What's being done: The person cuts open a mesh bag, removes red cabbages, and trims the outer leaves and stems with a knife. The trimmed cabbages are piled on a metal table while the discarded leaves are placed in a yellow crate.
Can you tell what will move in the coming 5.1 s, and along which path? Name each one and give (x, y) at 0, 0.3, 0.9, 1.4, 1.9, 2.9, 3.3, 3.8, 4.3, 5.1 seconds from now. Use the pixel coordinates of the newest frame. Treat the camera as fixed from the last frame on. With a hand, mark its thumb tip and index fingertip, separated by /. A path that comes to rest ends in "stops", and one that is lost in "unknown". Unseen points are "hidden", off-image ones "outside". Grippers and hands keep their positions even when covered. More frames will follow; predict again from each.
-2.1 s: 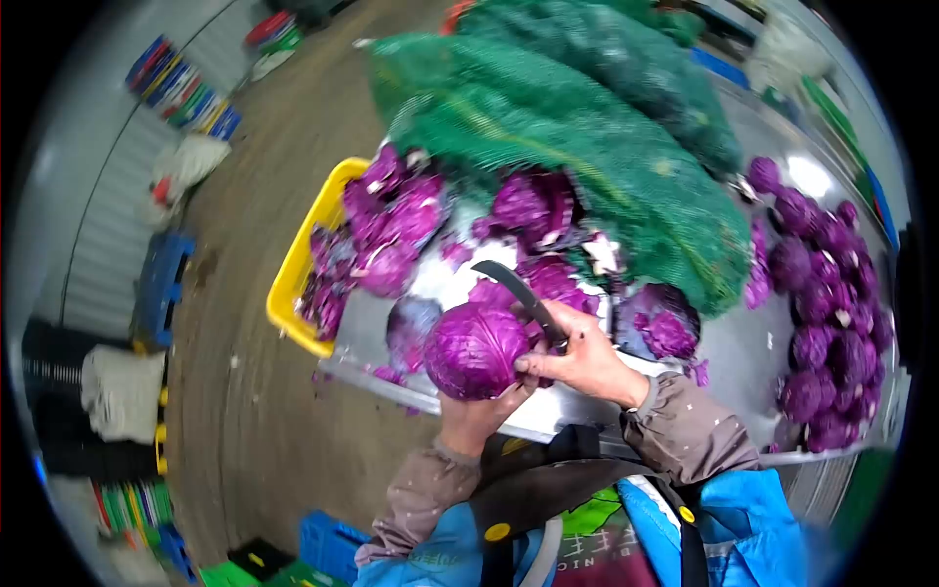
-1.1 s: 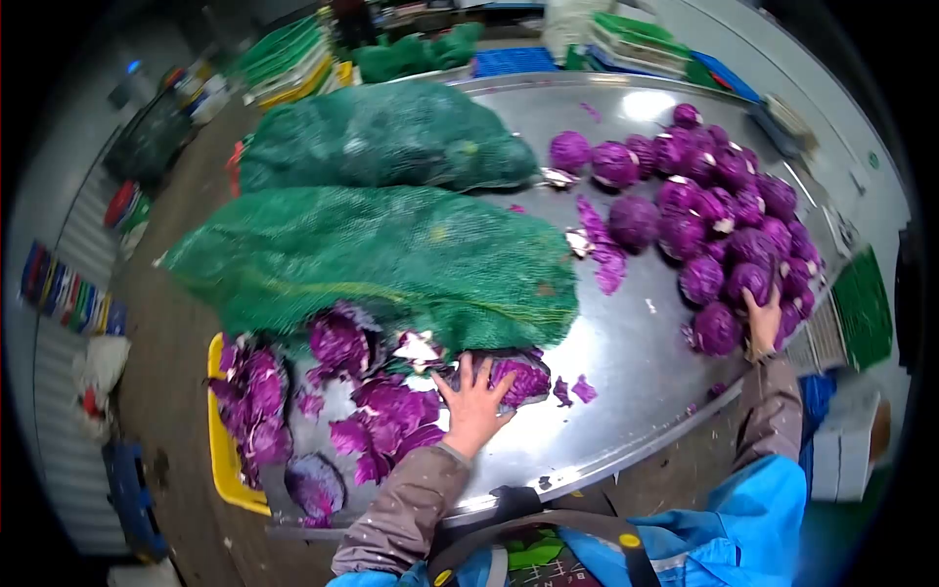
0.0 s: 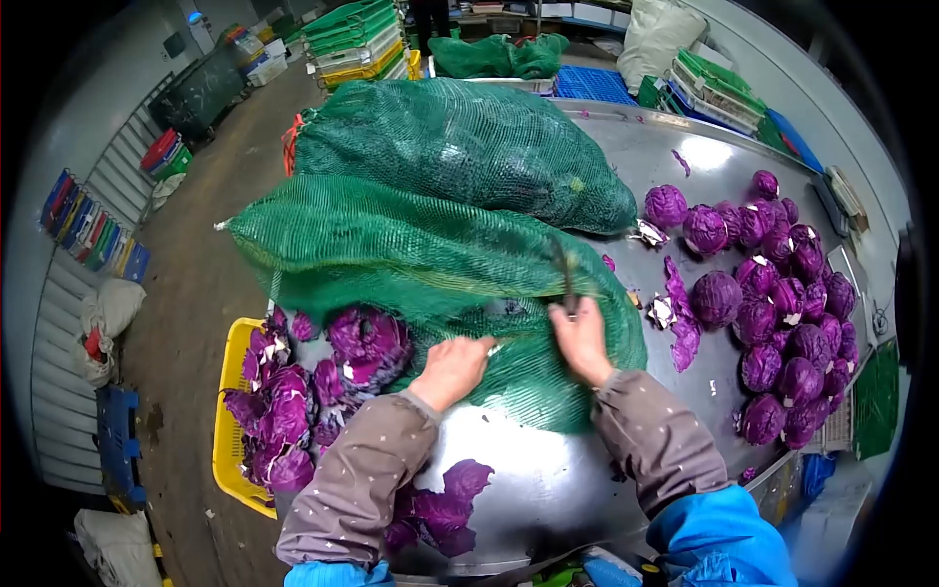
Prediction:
curved knife with wooden handle: (568, 291) (620, 262) (597, 317) (611, 305) (466, 494) (414, 464) (390, 458) (281, 472) (405, 508) (407, 468)
red cabbage: hidden (575, 270) (542, 334) (493, 520) (389, 496) (386, 512) (385, 532) (382, 542) (396, 530) (411, 526)
green mesh bag with yellow stripe: (440, 286) (462, 264) (443, 275) (451, 291) (468, 296) stops
clump of purple-grey outer cabbage leaves: hidden hidden hidden (358, 419) (358, 419) (358, 419) (358, 419) (238, 433) hidden hidden
left hand: (479, 355)/(487, 343) (553, 286)/(544, 265) (515, 310)/(506, 287) (452, 494)/(478, 474) (411, 510)/(353, 484) (412, 526)/(355, 511) (420, 535)/(368, 520) (413, 558)/(360, 540) (421, 536)/(363, 516) (430, 540)/(378, 516)
right hand: (550, 306)/(563, 311) (607, 258)/(614, 268) (577, 327)/(578, 327) (604, 325)/(618, 292) (493, 523)/(477, 502) (441, 483)/(429, 468) (411, 455)/(402, 449) (301, 489)/(300, 474) (433, 523)/(405, 505) (421, 484)/(419, 465)

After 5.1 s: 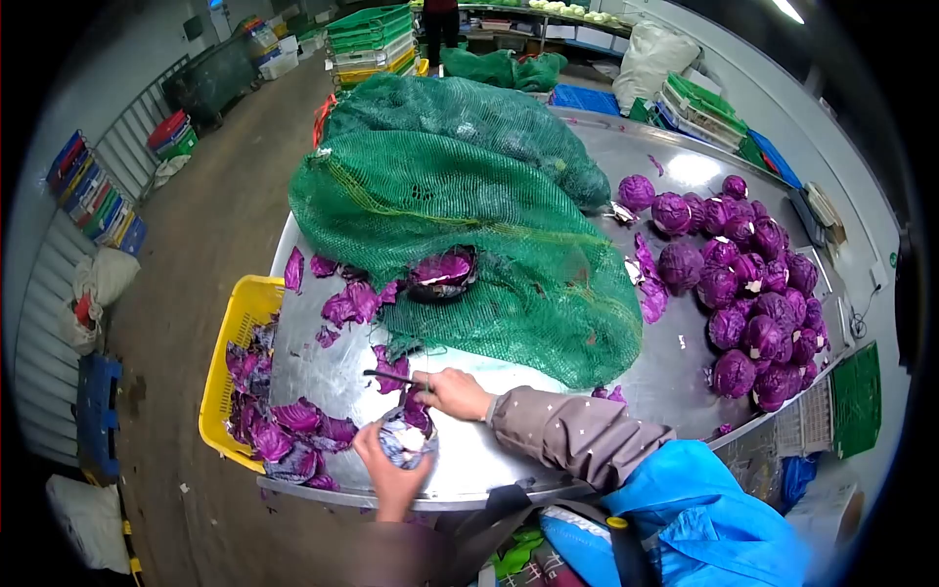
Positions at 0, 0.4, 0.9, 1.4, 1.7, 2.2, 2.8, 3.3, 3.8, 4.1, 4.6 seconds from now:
curved knife with wooden handle: (406, 380) (381, 419) (393, 413) (402, 408) (390, 382) (433, 377) (414, 422) (402, 405) (414, 365) (412, 389) (438, 390)
red cabbage: (406, 436) (385, 450) (395, 427) (396, 417) (396, 411) (390, 438) (400, 432) (406, 427) (408, 434) (398, 437) (396, 438)
left hand: (423, 454)/(375, 422) (404, 469)/(364, 424) (415, 439)/(371, 409) (421, 426)/(363, 403) (421, 422)/(364, 400) (411, 456)/(357, 427) (429, 444)/(374, 421) (435, 431)/(384, 410) (435, 445)/(382, 426) (428, 447)/(370, 430) (418, 449)/(364, 429)
right hand: (418, 395)/(417, 379) (403, 441)/(380, 413) (404, 572)/(338, 573) (443, 416)/(404, 400) (411, 389)/(384, 366) (437, 397)/(445, 392) (440, 438)/(405, 418) (431, 412)/(406, 393) (420, 384)/(426, 368) (417, 424)/(423, 376) (447, 409)/(438, 375)

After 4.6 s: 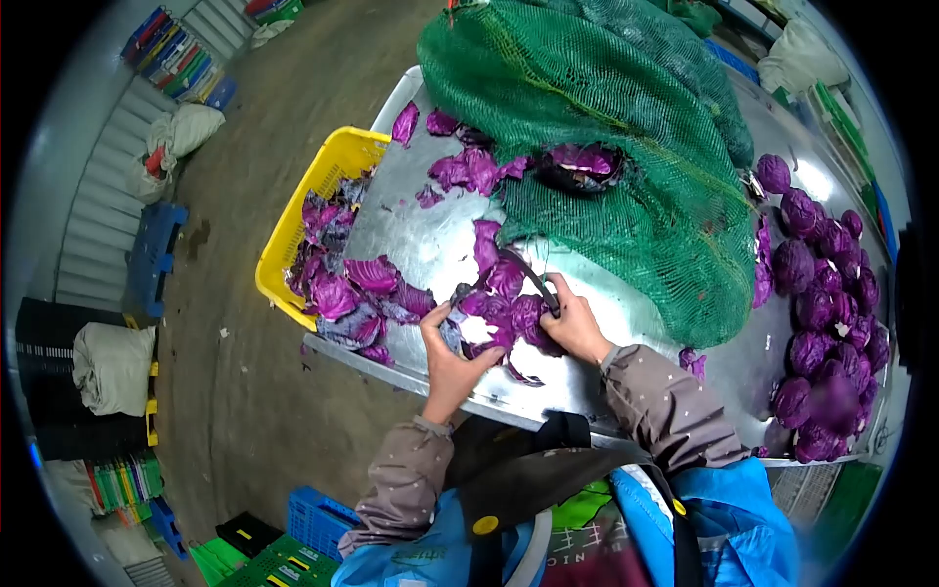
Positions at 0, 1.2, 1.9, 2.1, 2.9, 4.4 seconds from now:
curved knife with wooden handle: (540, 288) (473, 255) (552, 251) (495, 304) (501, 255) (487, 290)
red cabbage: (480, 327) (479, 314) (467, 331) (469, 329) (471, 334) (457, 325)
left hand: (499, 347)/(448, 307) (491, 332)/(447, 289) (488, 347)/(440, 308) (492, 346)/(442, 304) (492, 355)/(437, 311) (441, 327)/(432, 307)
right hand: (543, 312)/(545, 272) (490, 270)/(477, 252) (550, 284)/(557, 262) (509, 322)/(490, 287) (505, 272)/(514, 260) (488, 348)/(503, 287)

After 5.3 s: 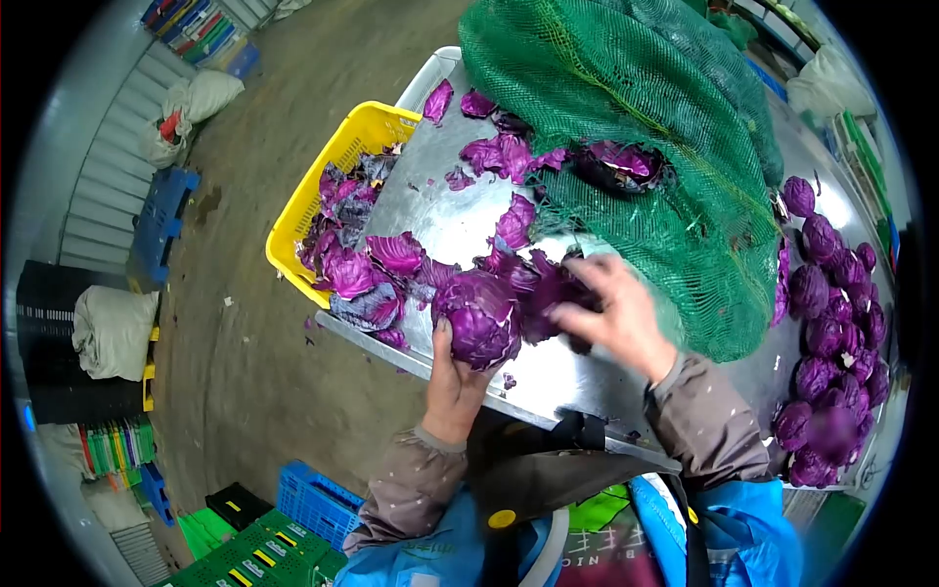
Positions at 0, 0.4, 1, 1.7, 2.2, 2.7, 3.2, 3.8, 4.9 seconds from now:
curved knife with wooden handle: (584, 282) (542, 297) (515, 323) (539, 303) (533, 319) (559, 326) (526, 381) (579, 341) (631, 262)
red cabbage: (477, 317) (491, 319) (497, 332) (498, 331) (496, 333) (506, 347) (513, 352) (525, 368) (518, 374)
left hand: (446, 329)/(467, 303) (452, 324)/(474, 307) (465, 328)/(493, 315) (467, 334)/(480, 319) (479, 338)/(467, 318) (473, 348)/(492, 322) (487, 349)/(489, 322) (483, 341)/(521, 334) (462, 358)/(509, 333)
right hand: (562, 314)/(575, 268) (541, 348)/(545, 318) (531, 339)/(531, 297) (541, 341)/(553, 320) (549, 335)/(548, 305) (553, 343)/(553, 298) (566, 367)/(576, 344) (556, 351)/(552, 321) (609, 280)/(612, 257)

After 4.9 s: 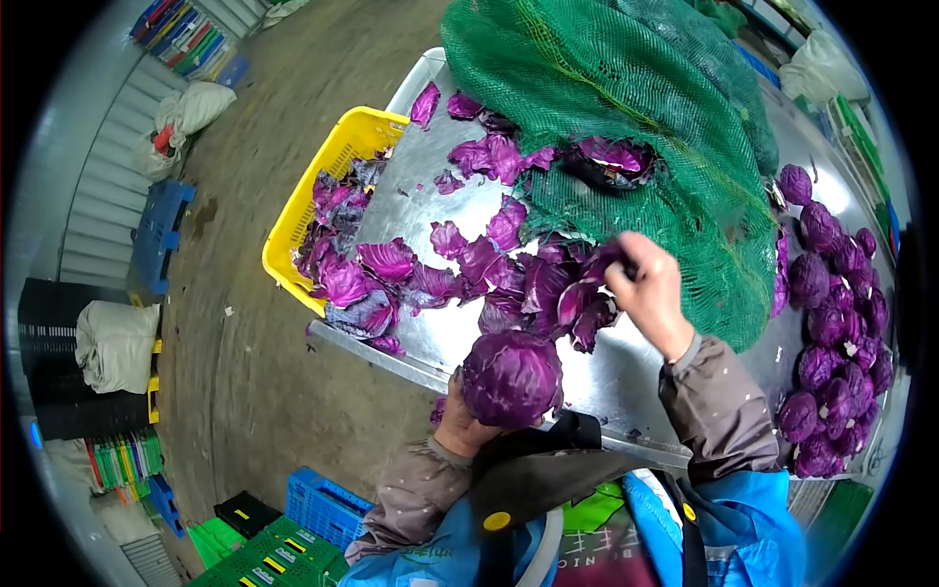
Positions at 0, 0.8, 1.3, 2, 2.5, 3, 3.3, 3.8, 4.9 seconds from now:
curved knife with wooden handle: (622, 261) (630, 219) (660, 239) (697, 368) (865, 414) (742, 235) (728, 125) (699, 146) (735, 216)
red cabbage: (511, 379) (502, 369) (533, 388) (646, 372) (867, 380) (877, 365) stops
red cabbage: hidden hidden hidden hidden hidden hidden (682, 134) (669, 140) (487, 324)
green mesh bag with yellow stripe: (624, 147) (624, 147) (624, 147) (624, 147) (624, 147) (630, 146) (627, 112) (622, 109) (602, 148)
left hand: (453, 364)/(502, 337) (441, 359)/(499, 330) (513, 399)/(540, 328) (646, 346)/(650, 347) (735, 297)/(722, 258) (661, 204)/(670, 188) (660, 179)/(659, 166) (668, 117)/(635, 109) (508, 308)/(491, 259)
right hand: (600, 280)/(603, 256) (592, 304)/(601, 230) (615, 268)/(616, 270) (696, 380)/(686, 345) (875, 411)/(866, 393) (754, 262)/(744, 251) (719, 138)/(725, 135) (695, 128)/(684, 140) (718, 193)/(714, 204)

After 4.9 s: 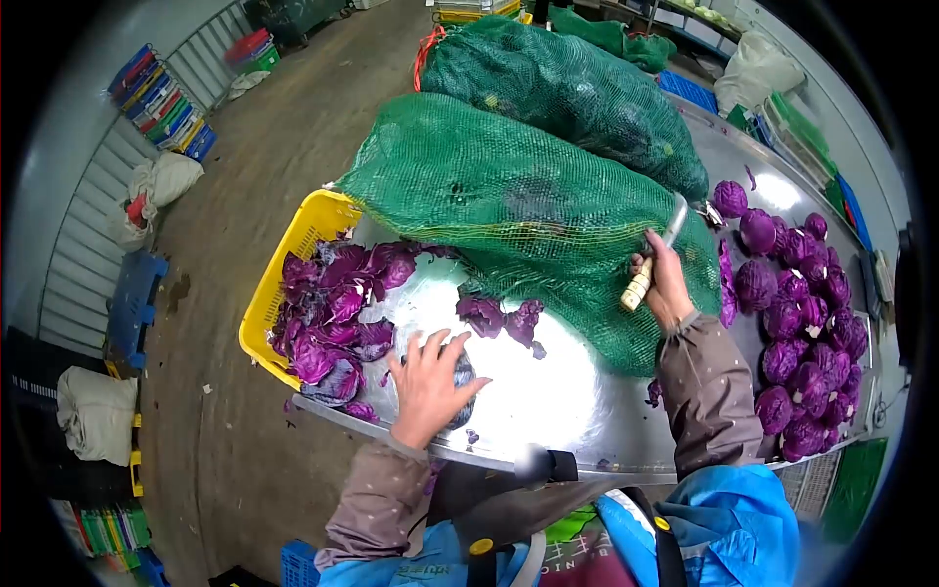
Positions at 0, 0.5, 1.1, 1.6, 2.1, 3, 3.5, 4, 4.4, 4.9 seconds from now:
curved knife with wooden handle: (659, 251) (516, 364) (509, 353) (523, 328) (507, 343) (493, 311) (516, 344) (478, 329) (497, 314) (519, 329)
red cabbage: (445, 384) (445, 382) (481, 343) (494, 349) (469, 370) (466, 386) (462, 382) (467, 370) (468, 384) (473, 374)
left hand: (460, 369)/(440, 329) (458, 409)/(407, 347) (499, 365)/(451, 314) (512, 380)/(472, 329) (480, 392)/(436, 354) (471, 402)/(440, 359) (484, 397)/(429, 362) (488, 383)/(433, 355) (480, 407)/(436, 357) (489, 391)/(437, 351)
right hand: (639, 236)/(639, 245) (534, 402)/(525, 378) (540, 374)/(530, 358) (528, 345)/(530, 335) (527, 362)/(514, 347) (497, 332)/(508, 328) (515, 360)/(520, 330) (490, 350)/(465, 325) (497, 331)/(513, 333) (524, 354)/(520, 330)

